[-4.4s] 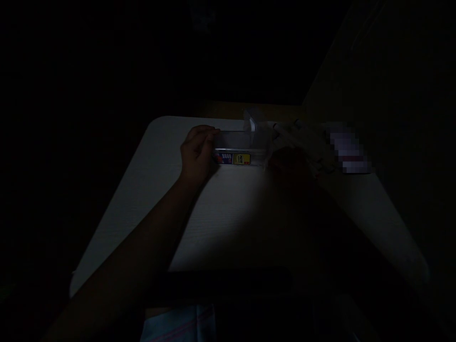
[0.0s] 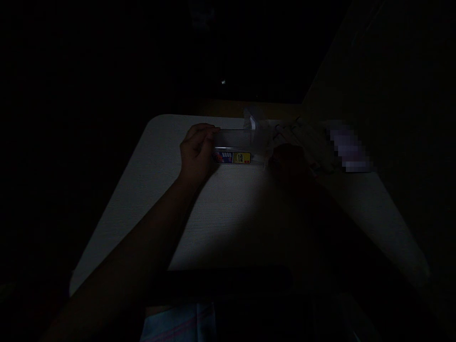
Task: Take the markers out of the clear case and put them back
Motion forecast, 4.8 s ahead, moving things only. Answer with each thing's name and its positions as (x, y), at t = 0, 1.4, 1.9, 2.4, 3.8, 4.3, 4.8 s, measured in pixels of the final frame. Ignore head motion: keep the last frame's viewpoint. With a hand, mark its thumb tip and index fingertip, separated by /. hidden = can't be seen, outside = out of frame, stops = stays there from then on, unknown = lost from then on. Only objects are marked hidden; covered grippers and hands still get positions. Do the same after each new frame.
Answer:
white marker: (247, 159) (248, 160) (253, 157) (286, 148) hidden (296, 150) hidden
white marker with red tip: hidden hidden hidden (285, 177) (285, 177) (285, 177) (289, 190)
left hand: (212, 135)/(221, 132) (212, 134)/(221, 133) (213, 135)/(221, 132) (212, 135)/(221, 132) (210, 134)/(220, 129) (229, 149)/(216, 122) (236, 157)/(217, 133)
right hand: (270, 159)/(267, 159) (272, 163)/(267, 157) (276, 162)/(267, 156) (296, 151)/(293, 147) unknown

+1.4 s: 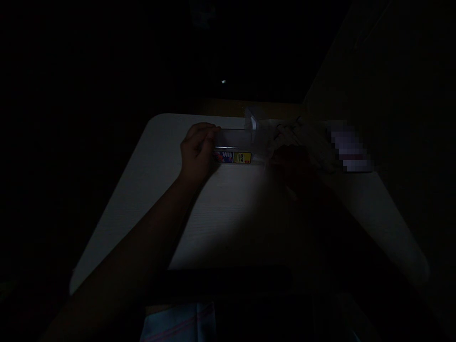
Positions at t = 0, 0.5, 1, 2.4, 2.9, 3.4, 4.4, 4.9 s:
clear plastic case with hinged lid: (239, 145) (240, 145) (240, 145) (240, 142) (239, 144) (239, 140) (240, 130) (240, 133)
white marker: (249, 160) (254, 156) (286, 148) hidden (297, 150) hidden hidden hidden
white marker with red tip: hidden hidden (285, 177) (285, 177) (285, 177) (290, 190) stops
left hand: (213, 134)/(222, 132) (214, 134)/(222, 132) (213, 134)/(222, 132) (211, 133)/(221, 128) (230, 148)/(217, 121) (236, 156)/(217, 132) (237, 155)/(212, 126) (238, 160)/(221, 130)
right hand: (272, 163)/(268, 157) (276, 162)/(268, 155) (297, 151)/(293, 146) unknown

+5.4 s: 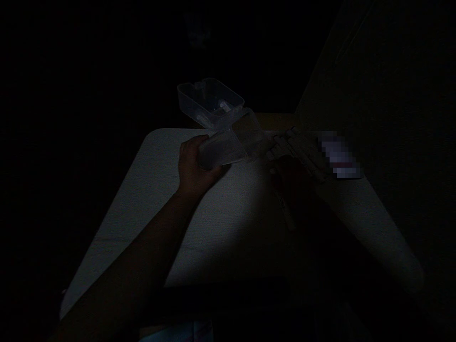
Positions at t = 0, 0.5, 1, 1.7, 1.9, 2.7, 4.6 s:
white marker with red tip: (283, 199) (283, 197) (285, 190) (321, 151) (309, 146) (287, 149) (242, 154)
right hand: (272, 171)/(269, 162) (271, 174)/(269, 169) (271, 173)/(267, 163) (362, 138)/(366, 121) (346, 143)/(356, 122) (305, 152)/(305, 139) (269, 173)/(261, 150)

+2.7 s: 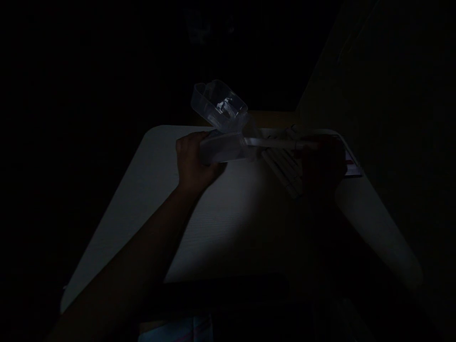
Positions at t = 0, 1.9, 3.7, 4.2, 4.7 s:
white marker with red tip: (286, 144) (241, 150) stops
right hand: (305, 148)/(305, 136) (268, 170)/(260, 147) (308, 147)/(324, 120) unknown

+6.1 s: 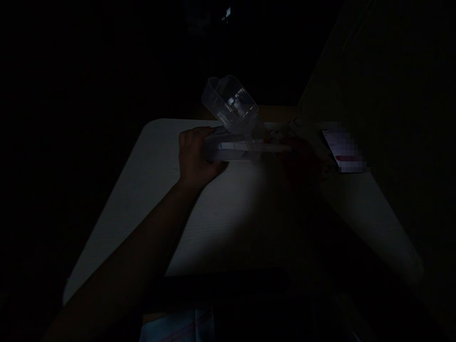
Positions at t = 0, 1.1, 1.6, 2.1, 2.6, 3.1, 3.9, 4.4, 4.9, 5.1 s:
white marker with teal tip: (256, 148) (240, 149) stops
white marker with dark tip: hidden hidden hidden hidden (282, 165) (283, 162) (301, 157) (307, 153) (318, 140) (306, 142)
right hand: (281, 152)/(278, 141) (264, 169)/(260, 140) (264, 168)/(260, 140) (271, 163)/(271, 155) (272, 163)/(268, 148) (276, 161)/(276, 145) (308, 145)/(345, 111) (328, 138)/(366, 106) (361, 134)/(367, 112) (346, 136)/(354, 119)

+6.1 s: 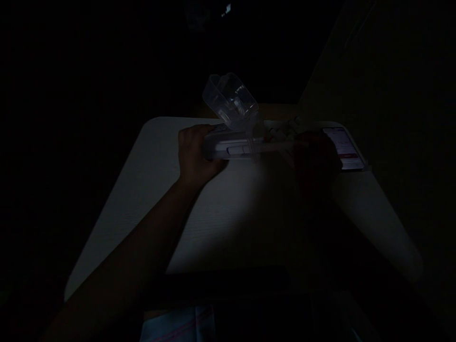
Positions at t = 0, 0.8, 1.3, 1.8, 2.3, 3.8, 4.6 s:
white marker with dark tip: (268, 147) (251, 151) (243, 152) (239, 151) stops
white marker: hidden hidden hidden hidden hidden (282, 164) (287, 156)
right hand: (297, 145)/(294, 139) (280, 159)/(271, 144) (268, 165)/(258, 142) (260, 170)/(255, 139) (257, 175)/(252, 141) (275, 164)/(269, 142) (288, 155)/(285, 145)

